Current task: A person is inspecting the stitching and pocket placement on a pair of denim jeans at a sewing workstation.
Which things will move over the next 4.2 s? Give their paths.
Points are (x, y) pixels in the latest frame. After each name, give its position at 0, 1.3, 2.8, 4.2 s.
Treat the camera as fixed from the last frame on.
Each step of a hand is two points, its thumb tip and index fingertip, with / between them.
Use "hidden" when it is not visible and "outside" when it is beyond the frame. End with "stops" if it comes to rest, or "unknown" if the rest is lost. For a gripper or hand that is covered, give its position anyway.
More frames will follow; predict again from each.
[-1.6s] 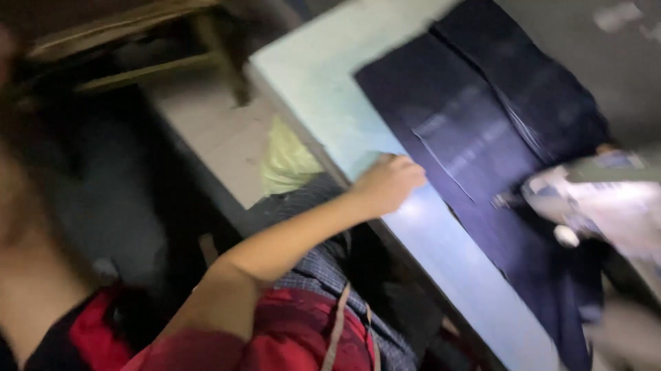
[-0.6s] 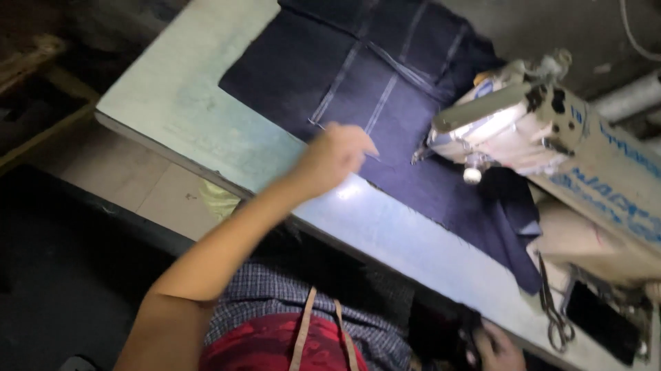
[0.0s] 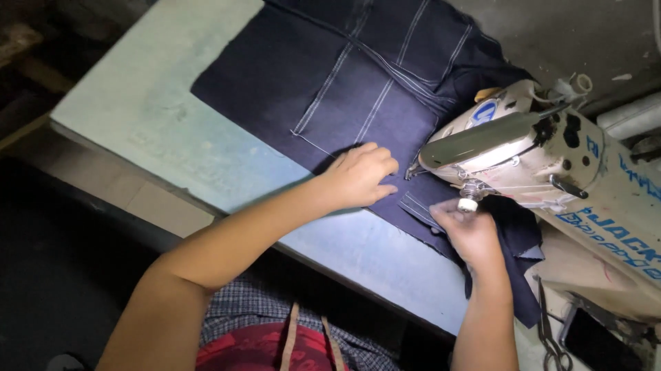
dark denim jeans with white-stitched pockets: (372, 93) (368, 82) (367, 89) (344, 105)
narrow stitched denim strip: (421, 211) (414, 188) (407, 182) (426, 188)
left hand: (391, 187)/(393, 174) (390, 167)/(389, 174) (387, 174)/(383, 177) (347, 118)/(333, 81)
right hand: (432, 213)/(433, 211) (411, 170)/(419, 182) (399, 180)/(400, 177) (535, 251)/(550, 237)

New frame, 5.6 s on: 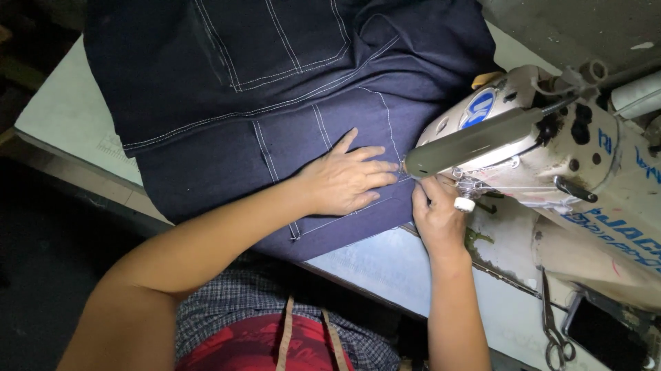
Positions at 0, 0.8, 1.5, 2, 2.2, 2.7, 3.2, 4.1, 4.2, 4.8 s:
dark denim jeans with white-stitched pockets: (294, 118) (294, 107) (290, 109) (292, 106) stops
left hand: (377, 196)/(395, 180) (369, 108)/(364, 85) (374, 205)/(382, 199) (368, 211)/(368, 196) (366, 205)/(365, 199) (367, 201)/(366, 204) (374, 199)/(371, 196) (375, 198)/(375, 197) (378, 202)/(376, 197) (372, 197)/(375, 203)
right hand: (418, 180)/(412, 176) (427, 183)/(413, 177) (407, 189)/(406, 182) (392, 199)/(390, 188) (394, 198)/(393, 190) (396, 199)/(396, 191) (394, 198)/(395, 188) (394, 199)/(395, 186) (395, 198)/(396, 188) (410, 193)/(393, 188)

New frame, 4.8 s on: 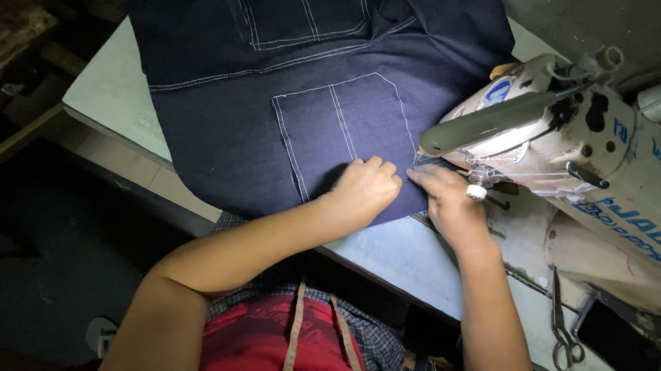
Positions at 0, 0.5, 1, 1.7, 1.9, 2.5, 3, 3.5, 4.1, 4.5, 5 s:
dark denim jeans with white-stitched pockets: (315, 91) (315, 93) (317, 92) (328, 84) (327, 83) (328, 78) (281, 119) (293, 133) stops
narrow stitched denim strip: (431, 162) (431, 164) (427, 170) hidden hidden hidden hidden (441, 94) stops
left hand: (386, 184)/(388, 190) (391, 188)/(395, 183) (389, 185)/(397, 178) (393, 162)/(405, 159) (394, 162)/(405, 159) (382, 125)/(394, 132) (312, 120)/(314, 91) (389, 174)/(408, 156) (387, 171)/(411, 154) (386, 173)/(410, 157) (383, 195)/(410, 176)
right hand: (423, 182)/(406, 176) (410, 184)/(409, 179) (444, 179)/(438, 168) (474, 195)/(485, 187) (471, 198)/(481, 193) (461, 195)/(469, 198) (472, 198)/(481, 195) (472, 201)/(484, 193) (448, 196)/(454, 191) (437, 196)/(436, 190) (390, 200)/(405, 191)

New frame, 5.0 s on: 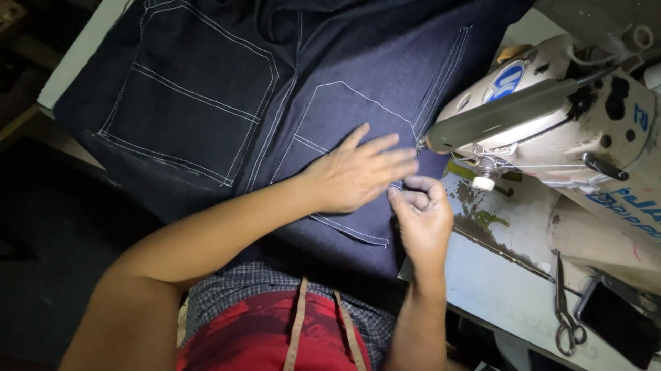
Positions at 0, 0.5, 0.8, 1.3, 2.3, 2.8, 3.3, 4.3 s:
dark denim jeans with white-stitched pockets: (284, 129) (284, 126) (288, 115) (285, 123) stops
left hand: (385, 188)/(412, 166) (381, 170)/(401, 169) (389, 161)/(407, 157) (382, 205)/(402, 172) (372, 232)/(366, 224) (361, 223)/(359, 223) (363, 218)/(352, 223) (381, 185)/(404, 170)
right hand: (392, 192)/(407, 182) (390, 211)/(389, 205) (397, 198)/(394, 192) (386, 218)/(404, 208) (382, 232)/(385, 226) (377, 232)/(380, 225) (383, 230)/(383, 224) (380, 246)/(379, 234)

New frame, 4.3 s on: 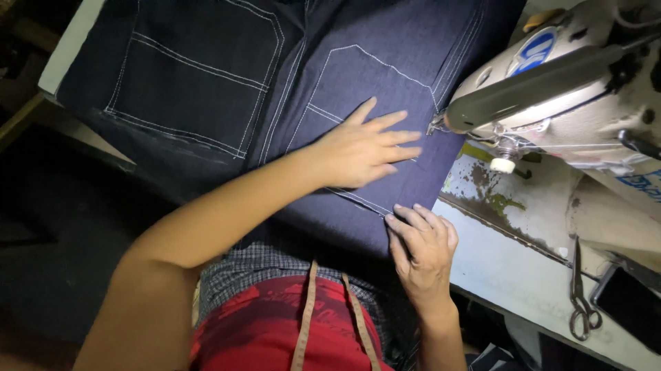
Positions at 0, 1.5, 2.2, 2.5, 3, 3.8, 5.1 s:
dark denim jeans with white-stitched pockets: (291, 108) (298, 79) (300, 76) (299, 82) (298, 82) (294, 85) (303, 74)
left hand: (392, 168)/(416, 153) (396, 147)/(407, 141) (402, 155)/(413, 146) (403, 176)/(400, 167) (400, 171)/(399, 170) (333, 146)/(349, 117) (401, 154)/(415, 156)
right hand: (391, 231)/(389, 220) (415, 197)/(404, 184) (421, 186)/(410, 178) (417, 180)/(419, 174) (419, 184)/(412, 178) (409, 189)/(404, 170) (425, 197)/(414, 186)

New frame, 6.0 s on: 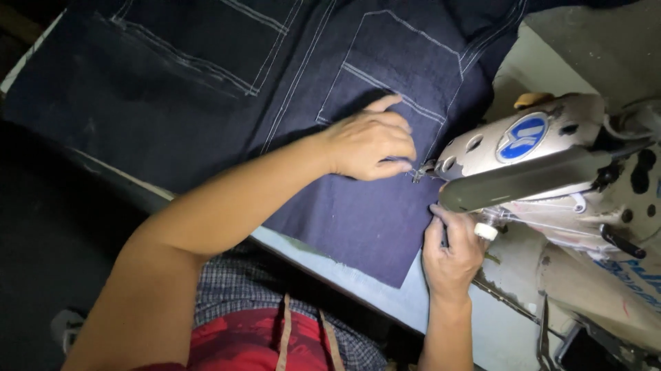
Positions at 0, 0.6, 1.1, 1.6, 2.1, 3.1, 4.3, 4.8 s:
dark denim jeans with white-stitched pockets: (299, 93) (297, 97) (300, 101) (256, 200) (274, 198) (275, 188) (403, 303) (416, 296)
left hand: (410, 168)/(411, 159) (380, 98)/(387, 75) (380, 108)/(385, 69) (332, 223)/(316, 200) (380, 248)/(407, 213) (383, 243)/(409, 210) (402, 291)/(414, 283) (376, 230)/(390, 196)
right hand: (438, 215)/(429, 210) (441, 223)/(428, 215) (276, 291)/(264, 277) (428, 364)/(410, 334) (581, 357)/(612, 345) outside/(449, 359) (559, 365)/(603, 357) (477, 334)/(501, 296)

